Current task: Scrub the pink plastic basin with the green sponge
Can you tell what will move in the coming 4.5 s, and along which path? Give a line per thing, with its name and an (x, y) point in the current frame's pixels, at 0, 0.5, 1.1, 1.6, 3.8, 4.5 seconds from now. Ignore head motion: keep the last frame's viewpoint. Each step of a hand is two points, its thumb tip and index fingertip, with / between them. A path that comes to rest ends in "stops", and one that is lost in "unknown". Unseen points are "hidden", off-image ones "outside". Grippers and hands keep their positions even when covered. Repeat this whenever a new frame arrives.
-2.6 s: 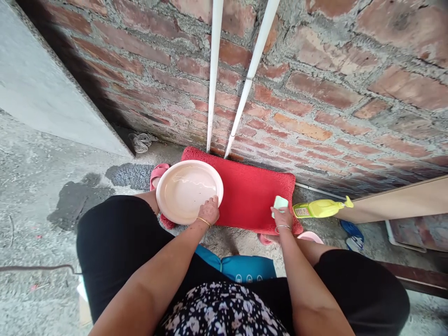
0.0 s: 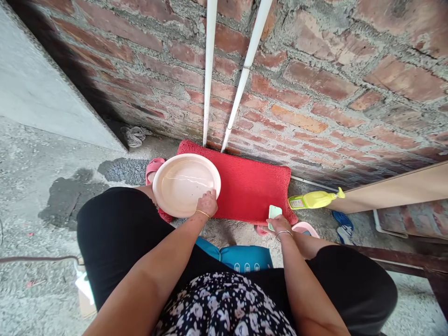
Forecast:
light green scrub brush: (275, 215) (268, 207) (264, 203) (268, 197) hidden (264, 204)
right hand: (268, 218)/(274, 220) (261, 213)/(268, 212) (258, 208)/(264, 207) (261, 198)/(266, 201) unknown

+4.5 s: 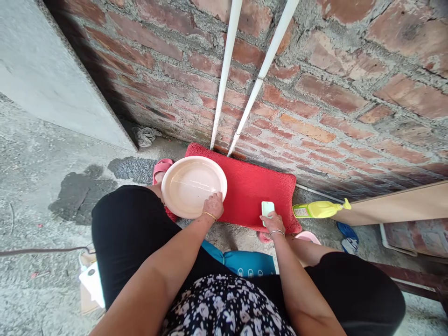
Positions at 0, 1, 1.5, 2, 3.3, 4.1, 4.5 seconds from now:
light green scrub brush: (268, 210) (262, 221) (254, 218) hidden (240, 208) (252, 209) (267, 209)
left hand: (218, 202)/(220, 197) (218, 203)/(220, 197) (218, 204)/(219, 196) (217, 210)/(218, 201) (214, 213)/(215, 206) (215, 211)/(216, 204) (215, 209)/(216, 204)
right hand: (261, 215)/(267, 216) (258, 230)/(263, 228) (252, 227)/(256, 222) unknown

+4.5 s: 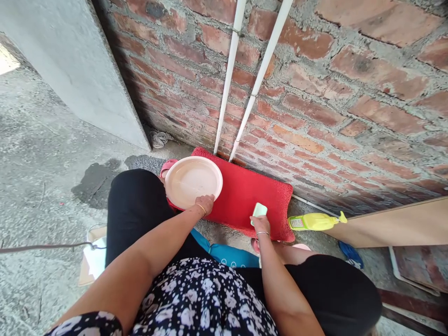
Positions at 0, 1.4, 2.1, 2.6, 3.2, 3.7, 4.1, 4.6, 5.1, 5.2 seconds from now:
light green scrub brush: (259, 213) hidden (272, 217) (233, 198) (237, 193) (239, 188) (252, 190) (232, 180) (263, 189) (248, 180)

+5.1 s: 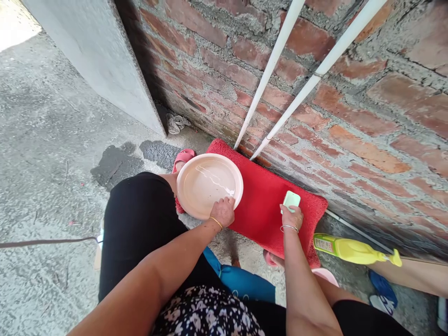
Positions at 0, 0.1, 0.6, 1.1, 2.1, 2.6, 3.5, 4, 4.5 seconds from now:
light green scrub brush: (291, 202) (274, 188) (280, 178) (300, 198) (308, 219) (260, 196) (300, 219) (304, 224) (294, 221)
right hand: (280, 204)/(287, 205) (266, 194)/(273, 194) (273, 184)/(279, 184) (283, 199)/(290, 200) (296, 218)/(301, 222) (255, 205)/(260, 203) (288, 220)/(296, 225) (295, 222)/(299, 228) (284, 221)/(292, 224)

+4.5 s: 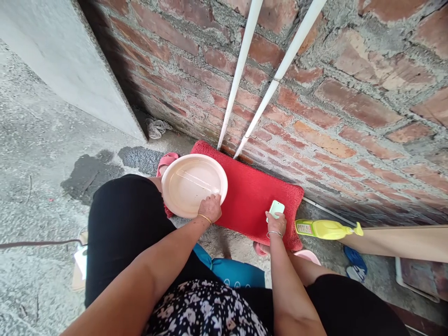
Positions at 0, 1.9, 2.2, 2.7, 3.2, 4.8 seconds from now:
light green scrub brush: (277, 210) (265, 206) (257, 205) (256, 205) (263, 208) (290, 223)
right hand: (267, 211)/(275, 213) (256, 210)/(266, 208) (250, 211)/(258, 206) (249, 210)/(257, 206) (253, 211)/(261, 209) (281, 217)/(283, 219)

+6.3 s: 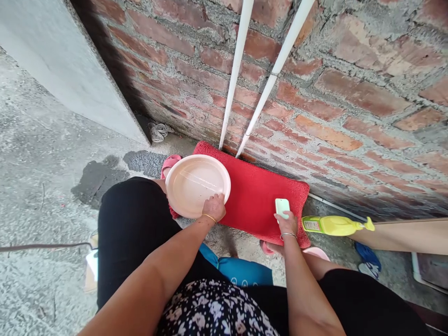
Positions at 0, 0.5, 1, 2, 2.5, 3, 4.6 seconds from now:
light green scrub brush: (282, 208) (248, 199) (286, 213) (268, 192) (266, 187) (273, 189) hidden
right hand: (275, 214)/(282, 212) (246, 208)/(251, 203) (277, 214)/(283, 216) (261, 196)/(267, 196) (260, 193)/(266, 192) (264, 193)/(271, 193) unknown

